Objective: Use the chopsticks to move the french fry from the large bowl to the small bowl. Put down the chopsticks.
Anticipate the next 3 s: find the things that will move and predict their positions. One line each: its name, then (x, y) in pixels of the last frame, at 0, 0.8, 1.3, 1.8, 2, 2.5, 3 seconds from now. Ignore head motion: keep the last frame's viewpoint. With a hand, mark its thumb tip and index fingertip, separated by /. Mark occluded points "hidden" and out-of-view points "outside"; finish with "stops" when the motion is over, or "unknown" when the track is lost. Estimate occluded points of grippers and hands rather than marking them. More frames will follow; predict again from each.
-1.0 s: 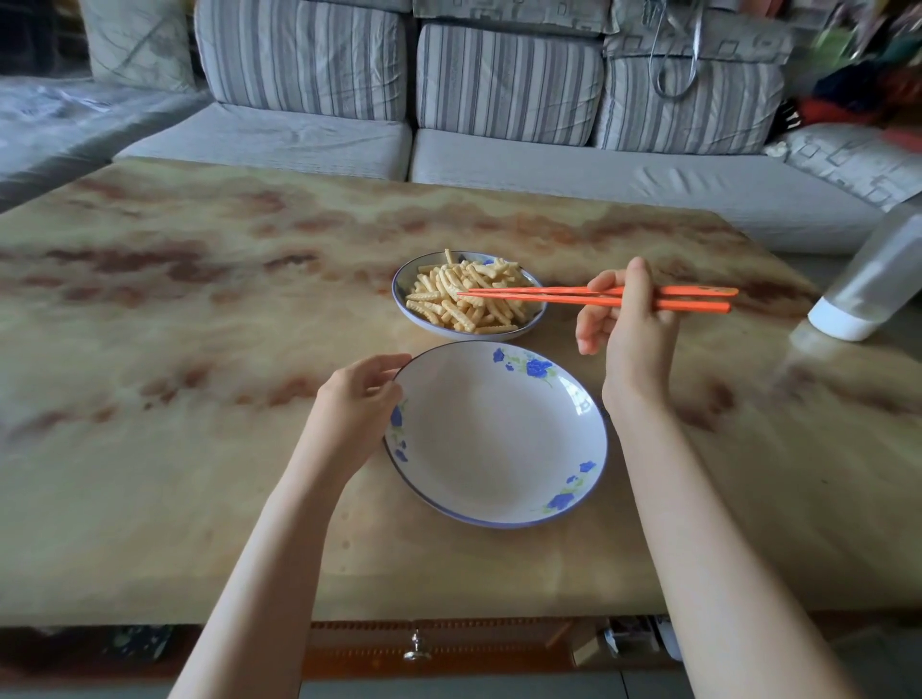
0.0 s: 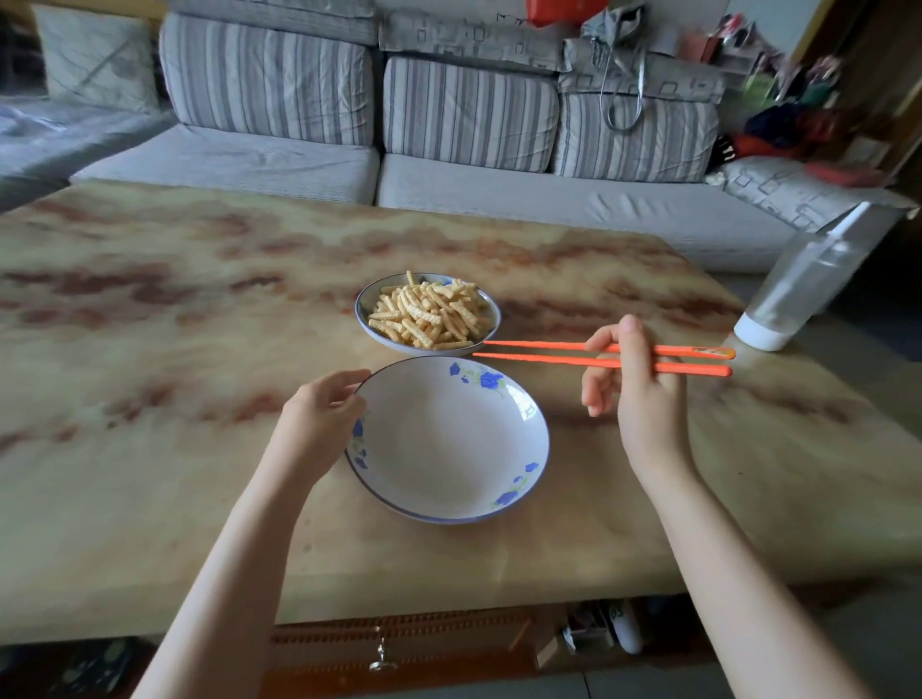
pair of orange chopsticks: (605, 356) (646, 361) (669, 358) (635, 373) (607, 383) (583, 431) (579, 441)
left hand: (354, 405)/(373, 370) (559, 356)/(564, 324) (609, 384)/(623, 378) (583, 355)/(594, 343) (588, 377)/(590, 358) (558, 414)/(583, 402) (571, 431)/(587, 430)
right hand: (630, 320)/(595, 353) (680, 309)/(652, 350) (671, 335)/(635, 338) (716, 329)/(632, 406) (656, 402)/(622, 418) (582, 437)/(595, 468) (583, 455)/(604, 452)

